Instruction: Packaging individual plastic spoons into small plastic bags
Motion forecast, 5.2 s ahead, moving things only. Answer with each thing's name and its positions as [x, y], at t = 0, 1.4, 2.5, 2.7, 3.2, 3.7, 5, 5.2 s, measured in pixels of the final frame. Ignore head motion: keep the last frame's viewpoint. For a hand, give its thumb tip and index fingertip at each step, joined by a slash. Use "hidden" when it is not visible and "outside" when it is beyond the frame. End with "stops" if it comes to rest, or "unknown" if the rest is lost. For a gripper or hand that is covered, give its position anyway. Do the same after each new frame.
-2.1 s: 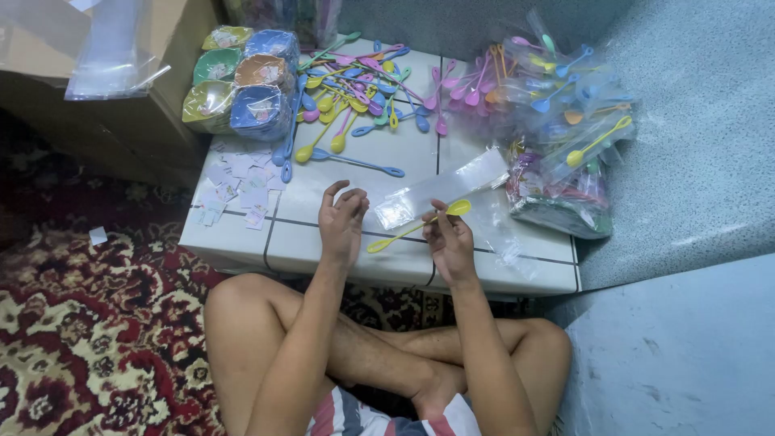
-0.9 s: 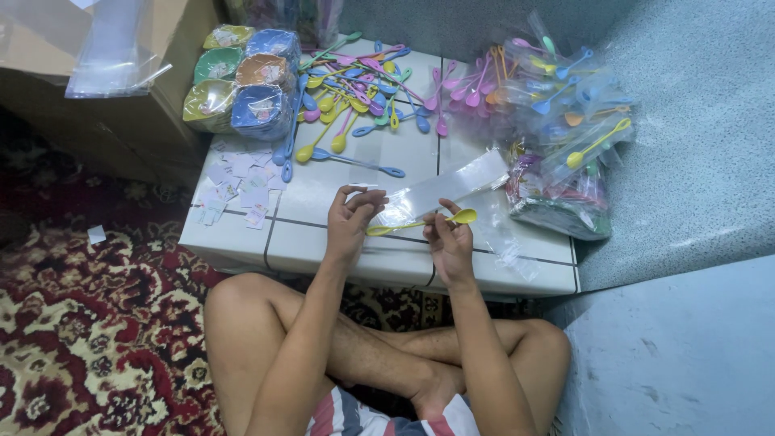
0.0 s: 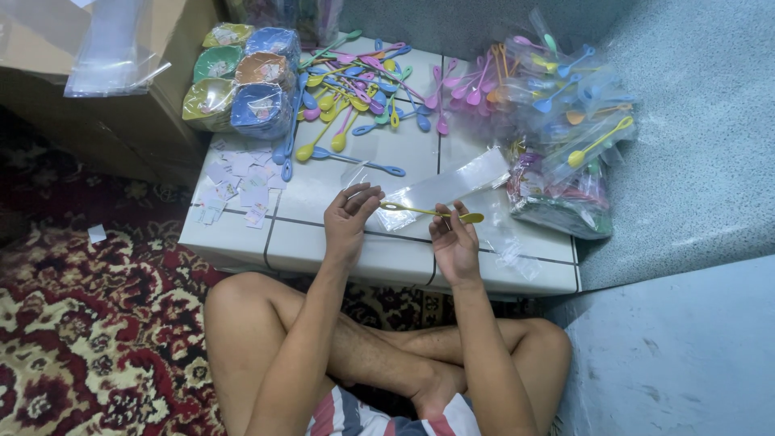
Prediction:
left hand: [378, 199]/[370, 184] [389, 201]/[382, 187] [367, 193]/[361, 182] [367, 191]/[362, 183] [364, 190]/[360, 184] [368, 194]/[366, 185] [363, 189]/[363, 187] [361, 188]/[361, 186]
right hand: [455, 213]/[456, 204] [454, 212]/[454, 208] [450, 213]/[445, 210] stops

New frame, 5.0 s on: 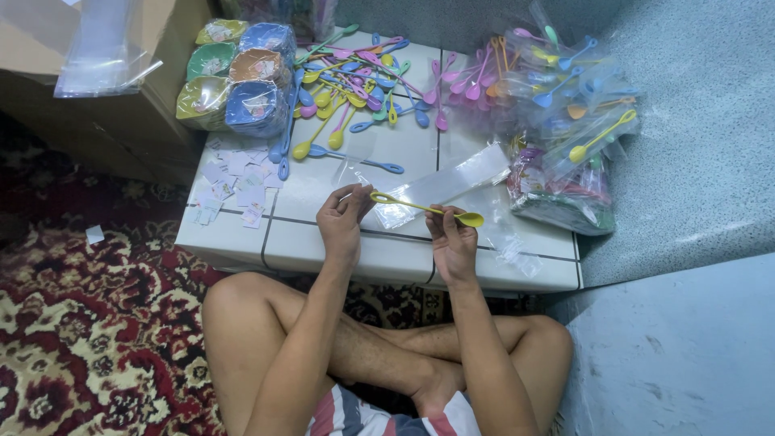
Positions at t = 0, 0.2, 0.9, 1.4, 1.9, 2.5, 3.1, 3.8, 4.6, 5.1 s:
yellow plastic spoon: [426, 208] [425, 209] [420, 212] [399, 203] [384, 198] [374, 203] [375, 201] [361, 200] stops
small clear plastic bag: [348, 173] [347, 174] [349, 172] [346, 175] [359, 183] [362, 196] stops
left hand: [361, 187]/[361, 185] [359, 186]/[359, 184] [372, 189]/[368, 185] [361, 187]/[359, 182] [391, 200]/[389, 195] [363, 191]/[360, 183] [386, 201]/[385, 192] [390, 204]/[386, 195] [367, 192]/[380, 200] [379, 195]/[388, 206]
right hand: [449, 213]/[444, 209] [447, 213]/[442, 210] [435, 219]/[433, 212] [439, 214]/[437, 209] [419, 218]/[417, 212] [414, 221]/[410, 214] [422, 218]/[423, 208] stops

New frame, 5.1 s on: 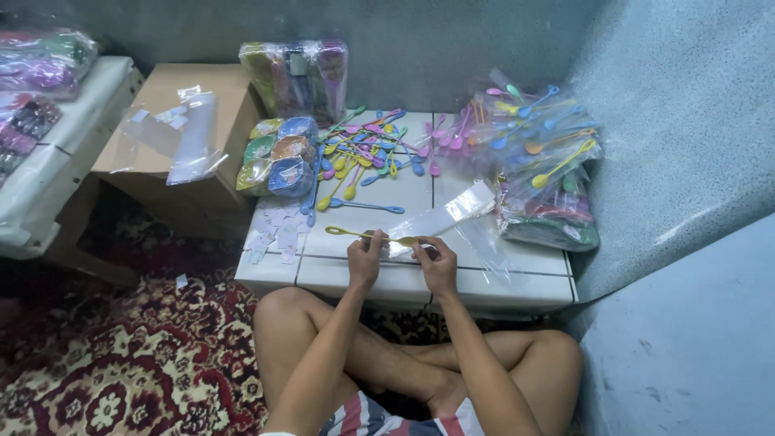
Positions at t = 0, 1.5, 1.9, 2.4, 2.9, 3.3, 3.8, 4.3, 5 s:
yellow plastic spoon: [374, 236] [383, 227] [541, 108] [524, 114] stops
small clear plastic bag: [374, 236] [383, 227] [541, 110] [524, 114] stops
small clear plastic bag: hidden hidden hidden hidden [441, 216] [442, 215] [439, 217] [359, 240] [348, 238]
left hand: [378, 230]/[388, 238] [380, 228]/[394, 237] [378, 227]/[391, 236] [385, 235]/[381, 223] [394, 236]/[390, 231] [418, 256]/[410, 233] [391, 236]/[393, 232] [368, 238]/[367, 232] [361, 231]/[363, 223]
right hand: [414, 245]/[415, 238] [412, 243]/[416, 236] [497, 170]/[495, 167] [430, 247]/[436, 226] [425, 241]/[421, 236] [426, 240]/[426, 239] [431, 239]/[436, 220] [432, 245]/[428, 232] [394, 217]/[393, 208]

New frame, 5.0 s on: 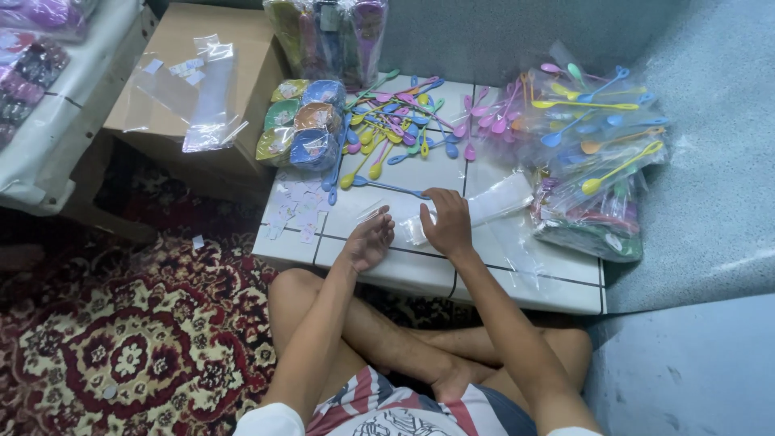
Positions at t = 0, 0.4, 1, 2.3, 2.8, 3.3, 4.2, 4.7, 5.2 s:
blue plastic spoon: [391, 188] [384, 196] [463, 214] [465, 216] [470, 237] [471, 240] [441, 237] [424, 231] [400, 227]
small clear plastic bag: [369, 220] [375, 218] [377, 222] [386, 228] [371, 229] [374, 230] [374, 220] [375, 220] [388, 220]
left hand: [384, 217]/[386, 207] [387, 214]/[389, 209] [372, 204]/[388, 214] [398, 221]/[395, 211] [417, 243]/[407, 222] [427, 246]/[415, 229] [404, 232]/[399, 220] [398, 223]/[394, 216] [429, 243]/[418, 238]
right hand: [421, 205]/[421, 195] [409, 203]/[409, 199] [444, 233]/[448, 232] [442, 232]/[444, 223] [438, 237]/[445, 239] [438, 237]/[445, 239] [469, 227]/[466, 225] [455, 230]/[457, 231] [432, 241]/[426, 246]

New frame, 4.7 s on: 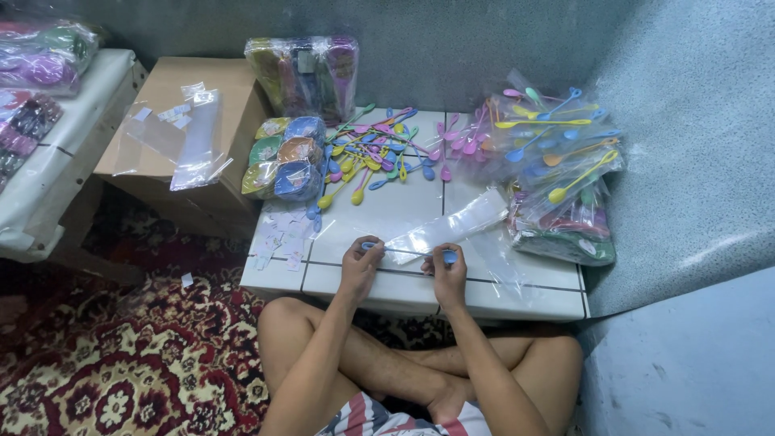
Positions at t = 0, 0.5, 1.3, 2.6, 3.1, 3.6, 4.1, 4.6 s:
blue plastic spoon: [408, 251] [384, 247] [371, 245] [367, 240] [370, 243] [379, 232] [496, 159] hidden
small clear plastic bag: [360, 243] [372, 242] [371, 245] [373, 243] [372, 244] [379, 232] [496, 161] hidden
left hand: [382, 244]/[378, 239] [411, 260]/[402, 257] [391, 248]/[388, 241] stops
right hand: [436, 247]/[439, 248] [415, 258]/[410, 264] [416, 259]/[416, 256] [408, 271]/[408, 253] [415, 262]/[429, 246] [410, 265]/[417, 253] [498, 213]/[508, 210] [465, 257]/[473, 236]

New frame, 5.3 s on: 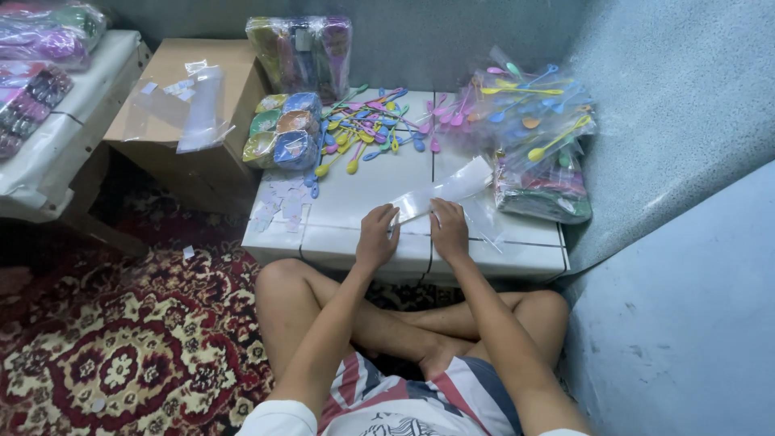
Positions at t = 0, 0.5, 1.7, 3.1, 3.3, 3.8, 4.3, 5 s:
left hand: [398, 225]/[399, 208] [397, 223]/[398, 214] [394, 220]/[395, 215] [394, 217]/[394, 212] [396, 218]/[394, 213] [398, 217]/[396, 214] [408, 212]/[408, 206] [387, 204]/[396, 201]

